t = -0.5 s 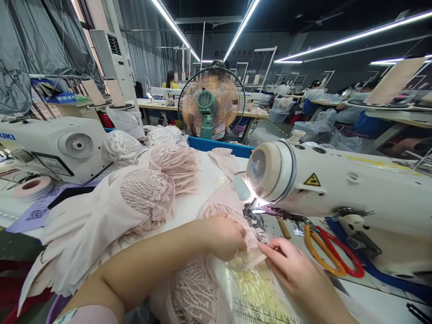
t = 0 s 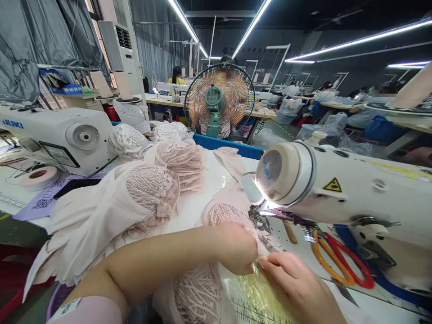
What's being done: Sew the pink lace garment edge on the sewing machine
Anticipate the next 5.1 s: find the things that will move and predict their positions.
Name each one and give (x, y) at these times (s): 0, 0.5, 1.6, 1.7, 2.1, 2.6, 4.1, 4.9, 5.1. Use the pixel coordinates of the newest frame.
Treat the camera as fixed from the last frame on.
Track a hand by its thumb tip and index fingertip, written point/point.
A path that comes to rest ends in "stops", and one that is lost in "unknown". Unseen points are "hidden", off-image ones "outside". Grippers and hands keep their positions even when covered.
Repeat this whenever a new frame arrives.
pink lace bra garment: (216, 257) (214, 250) (212, 234) (212, 235) (215, 230) (225, 223) stops
left hand: (250, 270)/(244, 262) (248, 255)/(245, 249) (239, 221)/(243, 220) (238, 216)/(240, 215) (245, 271)/(256, 270) (240, 208)/(237, 215) (245, 225)/(243, 223) (252, 224)/(245, 220) (252, 226)/(245, 226)
right hand: (270, 271)/(264, 268) (260, 249)/(260, 253) (264, 246)/(254, 236) (264, 245)/(255, 236) (284, 263)/(275, 259) (251, 273)/(242, 263) (262, 258)/(253, 244) (262, 254)/(252, 239) (263, 255)/(253, 238)

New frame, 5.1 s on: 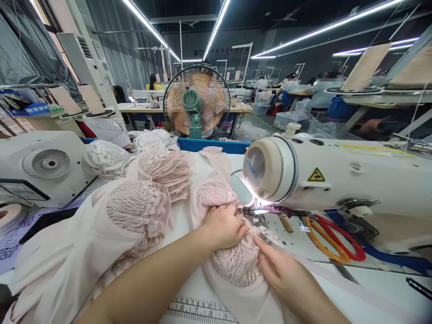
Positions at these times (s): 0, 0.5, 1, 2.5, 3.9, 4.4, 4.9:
pink lace bra garment: (224, 229) (225, 229) (225, 228) (223, 228) (228, 206) (226, 197) (221, 191)
left hand: (249, 228)/(242, 228) (254, 236)/(242, 228) (256, 237)/(244, 230) (242, 223)/(235, 216) (216, 218)/(219, 192) (213, 206)/(214, 182) (265, 288)/(257, 256)
right hand: (265, 255)/(253, 237) (264, 256)/(251, 238) (263, 255)/(251, 242) (264, 255)/(255, 242) (259, 244)/(248, 231) (261, 247)/(250, 235) (274, 274)/(263, 274)

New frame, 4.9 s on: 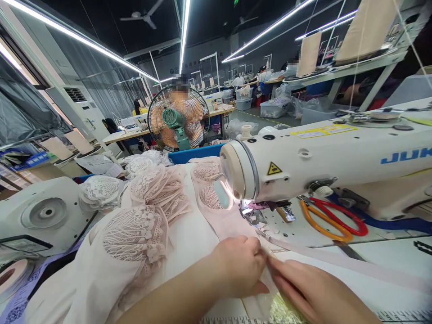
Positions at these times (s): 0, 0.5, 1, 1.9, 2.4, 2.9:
pink lace bra garment: (212, 200) (210, 194) (206, 187) (205, 184) (204, 173) (223, 209)
left hand: (273, 292)/(261, 259) (257, 270)/(256, 251) (244, 246)/(250, 244) (230, 225)/(237, 219) (213, 204)/(206, 194) unknown
right hand: (279, 274)/(271, 277) (279, 271)/(262, 257) (267, 250)/(254, 238) (258, 253)/(249, 237) (261, 256)/(249, 241) (264, 258)/(248, 245)

